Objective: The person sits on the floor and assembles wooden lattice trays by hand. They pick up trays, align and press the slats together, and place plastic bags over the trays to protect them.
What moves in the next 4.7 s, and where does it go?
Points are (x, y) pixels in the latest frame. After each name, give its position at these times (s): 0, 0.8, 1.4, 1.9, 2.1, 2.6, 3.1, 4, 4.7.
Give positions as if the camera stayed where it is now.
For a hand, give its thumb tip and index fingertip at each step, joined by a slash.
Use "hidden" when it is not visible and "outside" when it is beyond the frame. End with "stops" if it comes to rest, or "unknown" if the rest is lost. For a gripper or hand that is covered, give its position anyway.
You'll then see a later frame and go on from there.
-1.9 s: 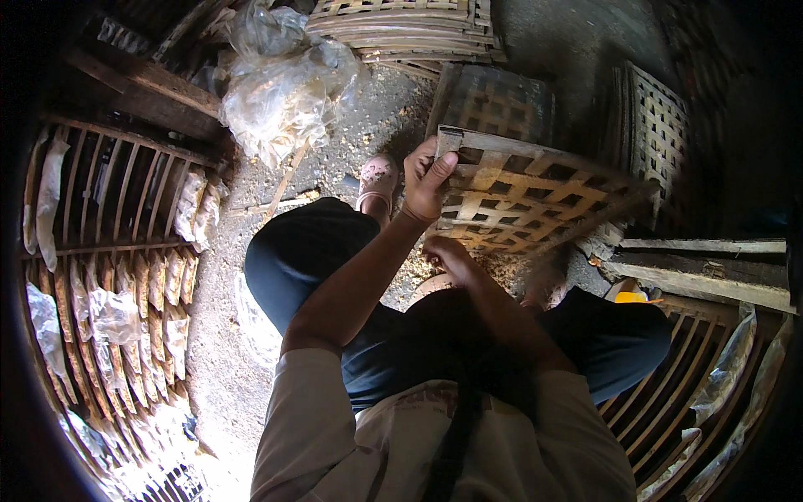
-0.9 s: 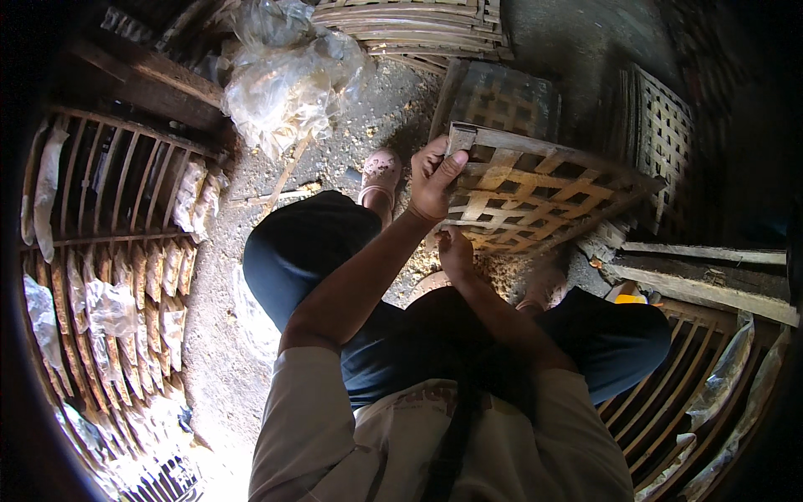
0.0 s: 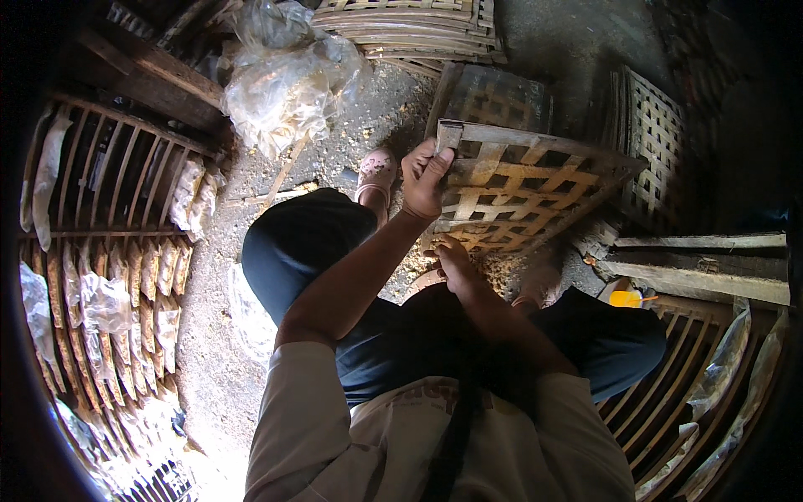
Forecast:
woven bamboo lattice tray: (521, 188) (527, 204) (529, 204) (524, 198) (518, 196) (522, 203) (518, 197) (514, 193) (513, 193)
left hand: (447, 149)/(460, 148) (455, 166)/(464, 170) (455, 175)/(462, 176) (448, 165)/(458, 166) (440, 164)/(451, 166) (444, 171)/(454, 172) (439, 163)/(453, 157) (434, 161)/(447, 157) (433, 159)/(448, 154)
right hand: (438, 248)/(441, 234) (436, 236)/(435, 226) (429, 241)/(430, 232) (437, 240)/(438, 236) (428, 241)/(426, 236) (436, 236)/(430, 227) (450, 227)/(447, 233) (438, 233)/(437, 226) (434, 219)/(431, 219)

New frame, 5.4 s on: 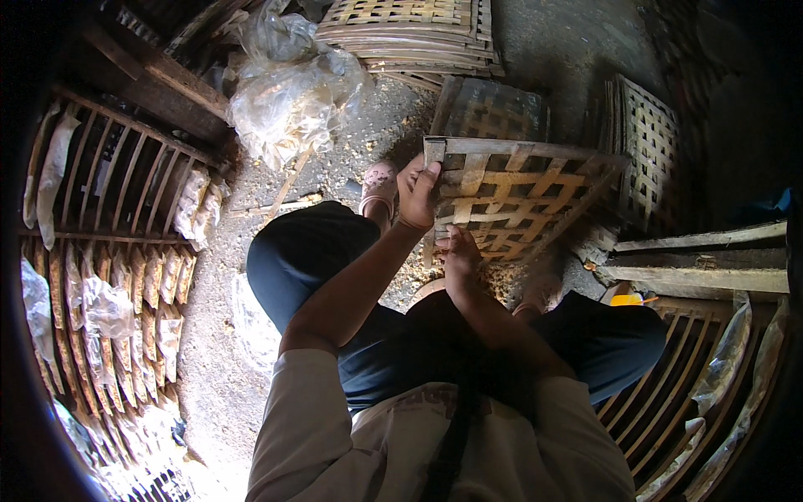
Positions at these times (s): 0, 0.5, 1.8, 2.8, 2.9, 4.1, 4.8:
left hand: (433, 164)/(447, 158) (446, 172)/(462, 162) (448, 170)/(461, 168) (444, 171)/(458, 165) (443, 172)/(458, 166) (449, 164)/(462, 160) (437, 163)/(453, 154)
right hand: (453, 231)/(449, 227) (443, 224)/(443, 215) (448, 215)/(443, 213) (448, 229)/(448, 221) (447, 230)/(448, 222) (447, 240)/(447, 224) (461, 220)/(457, 212)

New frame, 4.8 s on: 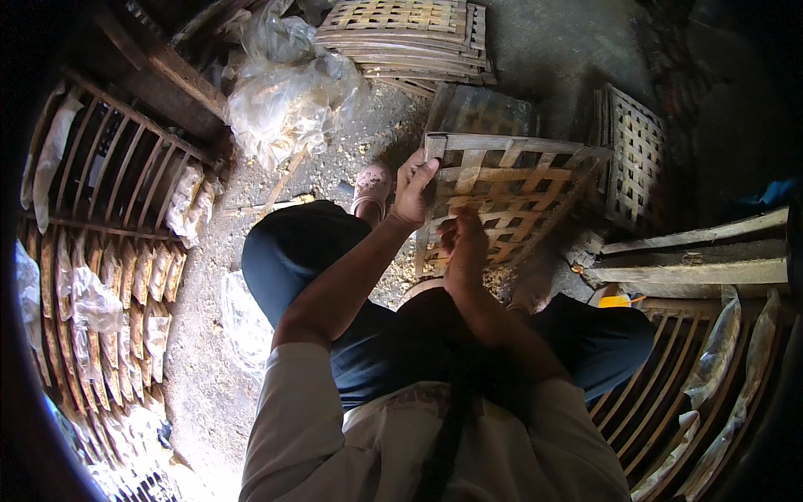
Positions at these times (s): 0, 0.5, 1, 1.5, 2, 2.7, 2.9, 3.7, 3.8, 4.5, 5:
woven bamboo lattice tray: (499, 196) (500, 195) (487, 198) (492, 193) (472, 208) (479, 221) (481, 222) (484, 223) (484, 219) (459, 216) (465, 216)
left hand: (431, 161)/(446, 153) (427, 163)/(443, 149) (418, 171)/(422, 163) (391, 152)/(392, 133) (483, 176)/(465, 156) (517, 196)/(498, 176) (515, 198)/(495, 179) (518, 205)/(500, 181) (518, 201)/(498, 178) (306, 201)/(292, 175) (281, 203)/(273, 190)
right hand: (452, 218)/(448, 211) (429, 226)/(446, 183) (536, 184)/(565, 177) (565, 191)/(564, 184) (531, 205)/(531, 190) (535, 220)/(560, 198) (537, 220)/(564, 198) (555, 207)/(563, 196) (552, 207)/(560, 196) (554, 211)/(561, 206) (556, 211)/(562, 204)

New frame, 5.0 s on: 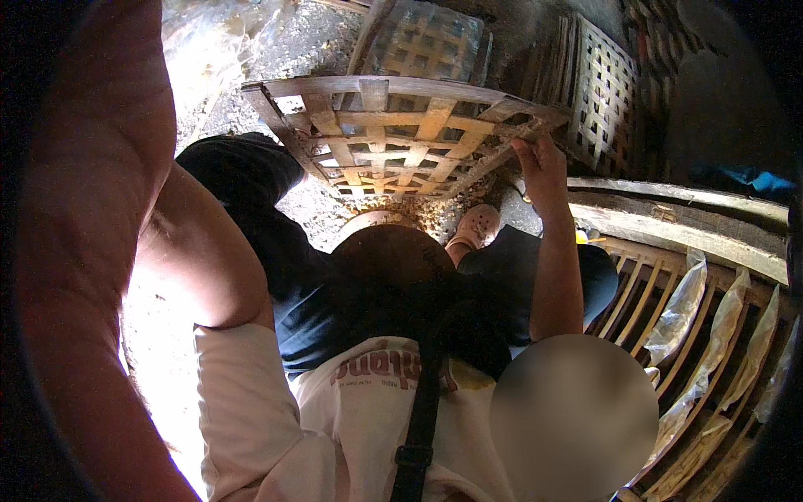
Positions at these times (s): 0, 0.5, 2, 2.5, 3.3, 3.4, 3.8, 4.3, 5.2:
left hand: (176, 165)/(169, 150) outside (453, 111)/(447, 82) (456, 111)/(447, 84) (459, 115)/(450, 86) (459, 115)/(450, 86) (459, 114)/(453, 84) (454, 109)/(446, 84) (451, 103)/(433, 86)
right hand: (514, 141)/(520, 133) (514, 137)/(520, 122) (509, 130)/(524, 110) (496, 139)/(513, 110) (509, 143)/(537, 120) (506, 146)/(531, 122) (499, 142)/(514, 118) (487, 154)/(496, 136) (487, 151)/(499, 136)

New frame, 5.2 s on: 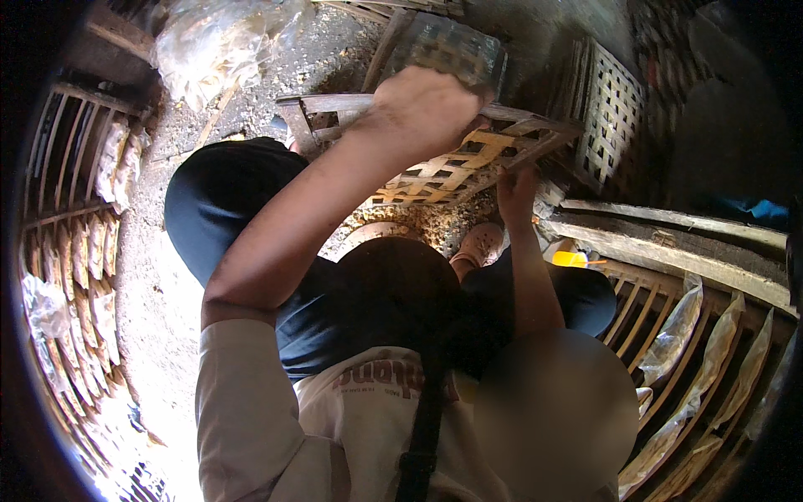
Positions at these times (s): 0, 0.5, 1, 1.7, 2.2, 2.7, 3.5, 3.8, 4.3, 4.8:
left hand: (472, 124)/(456, 105) (472, 119)/(451, 106) (473, 117)/(454, 104) (471, 124)/(468, 98) (477, 132)/(469, 108) (475, 130)/(480, 99) (478, 130)/(461, 109) (473, 130)/(470, 103) (471, 131)/(472, 103) (476, 128)/(461, 108)
right hand: (498, 171)/(510, 157) (493, 173)/(503, 155) (486, 178)/(498, 158) (491, 168)/(498, 154) (490, 171)/(496, 164) (481, 182)/(496, 164) (472, 198)/(481, 180) (481, 183)/(489, 173) (476, 191)/(483, 181) (471, 195)/(476, 190)

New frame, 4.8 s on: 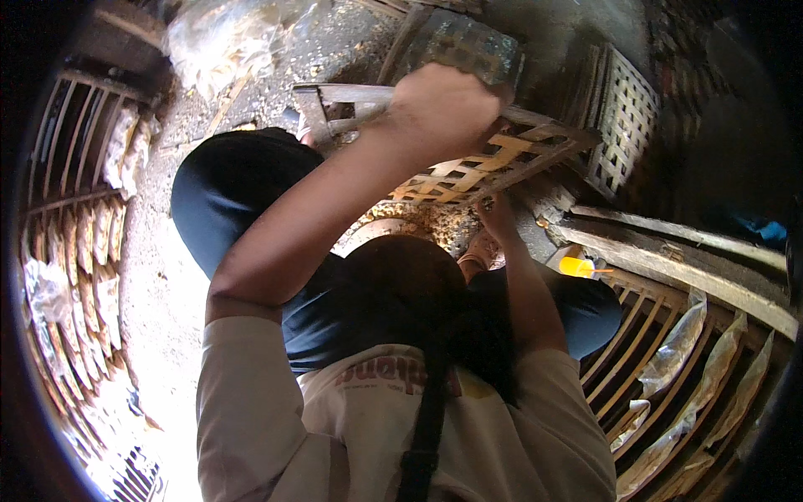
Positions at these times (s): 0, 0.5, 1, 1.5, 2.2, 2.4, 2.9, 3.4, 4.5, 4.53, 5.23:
woven bamboo lattice tray: (443, 156) (429, 153) (411, 153) (405, 143) (391, 140) (391, 139) (384, 133) (380, 129) (381, 132) (383, 133) (393, 132)
left hand: (493, 132)/(478, 109) (485, 128)/(480, 91) (444, 116)/(442, 84) (408, 92)/(401, 61) (372, 78)/(365, 44) (368, 78)/(360, 42) (359, 67)/(348, 34) (351, 62)/(334, 32) (345, 60)/(332, 31) (346, 60)/(333, 31) (382, 62)/(367, 33)
right hand: (483, 196)/(488, 191) (476, 190)/(488, 179) (467, 191)/(474, 181) (473, 185)/(479, 180) (468, 189)/(474, 182) (462, 192)/(473, 184) (466, 183)/(474, 178) (465, 186)/(473, 180) (463, 204)/(471, 192) (462, 205)/(471, 192) (462, 176)/(474, 169)

